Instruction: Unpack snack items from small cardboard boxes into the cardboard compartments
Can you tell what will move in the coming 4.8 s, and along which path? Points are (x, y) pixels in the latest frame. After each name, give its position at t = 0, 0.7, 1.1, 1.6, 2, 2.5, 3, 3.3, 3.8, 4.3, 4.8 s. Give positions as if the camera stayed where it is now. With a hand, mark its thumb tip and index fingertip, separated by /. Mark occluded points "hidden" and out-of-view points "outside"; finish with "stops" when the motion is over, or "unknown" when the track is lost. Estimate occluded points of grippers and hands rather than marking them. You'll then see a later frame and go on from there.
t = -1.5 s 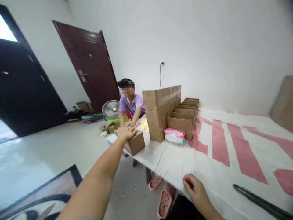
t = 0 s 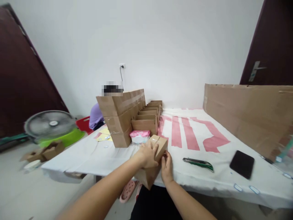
small brown cardboard box: (152, 162) (154, 160) (156, 160) (155, 163) (157, 160) stops
green and black utility knife: (199, 163) (194, 164) (164, 140) (158, 141) (174, 138) (195, 147) (200, 156) stops
left hand: (159, 165)/(158, 143) (151, 151)/(152, 146) (150, 158)/(142, 138) (150, 159)/(142, 139) (150, 159)/(147, 143) (150, 160)/(148, 145) (150, 160)/(148, 146) (151, 159)/(149, 146) stops

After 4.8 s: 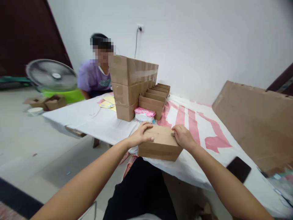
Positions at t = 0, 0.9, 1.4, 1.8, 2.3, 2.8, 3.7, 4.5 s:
right hand: (176, 132)/(171, 131) (176, 130)/(173, 129) (227, 174)/(231, 173) (210, 182)/(208, 176) (198, 150)/(198, 150) (176, 139)/(177, 142) (180, 136)/(179, 137) (220, 191)/(217, 191)

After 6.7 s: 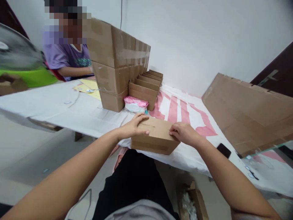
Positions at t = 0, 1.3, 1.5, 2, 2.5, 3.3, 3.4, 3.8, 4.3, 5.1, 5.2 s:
white and yellow snack packet: hidden hidden hidden hidden hidden (162, 135) (162, 135) (162, 135) (155, 134) (167, 123) (175, 112)
left hand: (150, 133)/(149, 118) (150, 131)/(149, 118) (151, 131)/(149, 118) (149, 131)/(149, 118) (148, 131)/(144, 111) (138, 141)/(138, 142) (137, 148)/(142, 147) (140, 141)/(145, 135) (140, 165)/(145, 142) (148, 148)/(145, 141) (150, 137)/(146, 131)
right hand: (172, 132)/(172, 134) (208, 156)/(205, 155) (204, 167)/(202, 167) (198, 172)/(198, 165) (199, 160)/(199, 158) (178, 134)/(177, 142) (174, 142)/(173, 145) (173, 139)/(176, 133) (160, 138)/(166, 133) (177, 119)/(177, 121) (185, 110)/(185, 113)

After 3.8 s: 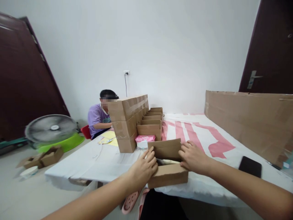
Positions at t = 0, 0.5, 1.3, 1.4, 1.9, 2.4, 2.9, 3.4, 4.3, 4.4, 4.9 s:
small brown cardboard box: (167, 167) (167, 168) (169, 170) (168, 169) (167, 162) (167, 162) (167, 162) (163, 159) (144, 151) (145, 148) (146, 145)
white and yellow snack packet: (168, 162) (164, 163) (167, 150) (169, 140) (161, 119) (157, 120) (168, 119) (195, 141) (175, 161) (174, 161) (172, 164)
left hand: (153, 174)/(156, 167) (157, 199)/(158, 173) (160, 178)/(157, 172) (159, 167)/(155, 162) (158, 124)/(156, 121) (155, 123)/(153, 122) (164, 125)/(160, 120) (162, 169)/(164, 160) (145, 167)/(143, 157) (147, 163)/(143, 155) (149, 155)/(145, 153)
right hand: (180, 164)/(182, 156) (171, 167)/(176, 160) (176, 144)/(177, 146) (178, 135)/(179, 137) (168, 117)/(169, 113) (166, 128)/(169, 123) (172, 122)/(171, 119) (197, 144)/(198, 141) (178, 167)/(178, 162) (178, 166)/(177, 162) (176, 169)/(176, 165)

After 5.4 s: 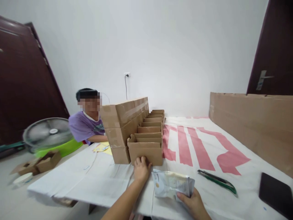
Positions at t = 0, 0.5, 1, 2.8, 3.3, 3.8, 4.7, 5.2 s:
small brown cardboard box: (146, 151) (147, 150) (150, 148) (150, 138) stops
white and yellow snack packet: (173, 185) (173, 185) (173, 184) (154, 163) (151, 158) (147, 159) (145, 156) (145, 156)
left hand: (149, 162)/(145, 160) (149, 162)/(146, 159) (149, 163)/(149, 159) (138, 157)/(142, 156) (143, 158)/(140, 158) (141, 158)/(135, 158) (148, 162)/(143, 153) (152, 166)/(144, 155)
right hand: (179, 192)/(179, 185) (178, 192)/(178, 184) (178, 191)/(178, 183) (159, 165)/(162, 158) (154, 168)/(158, 157) unknown

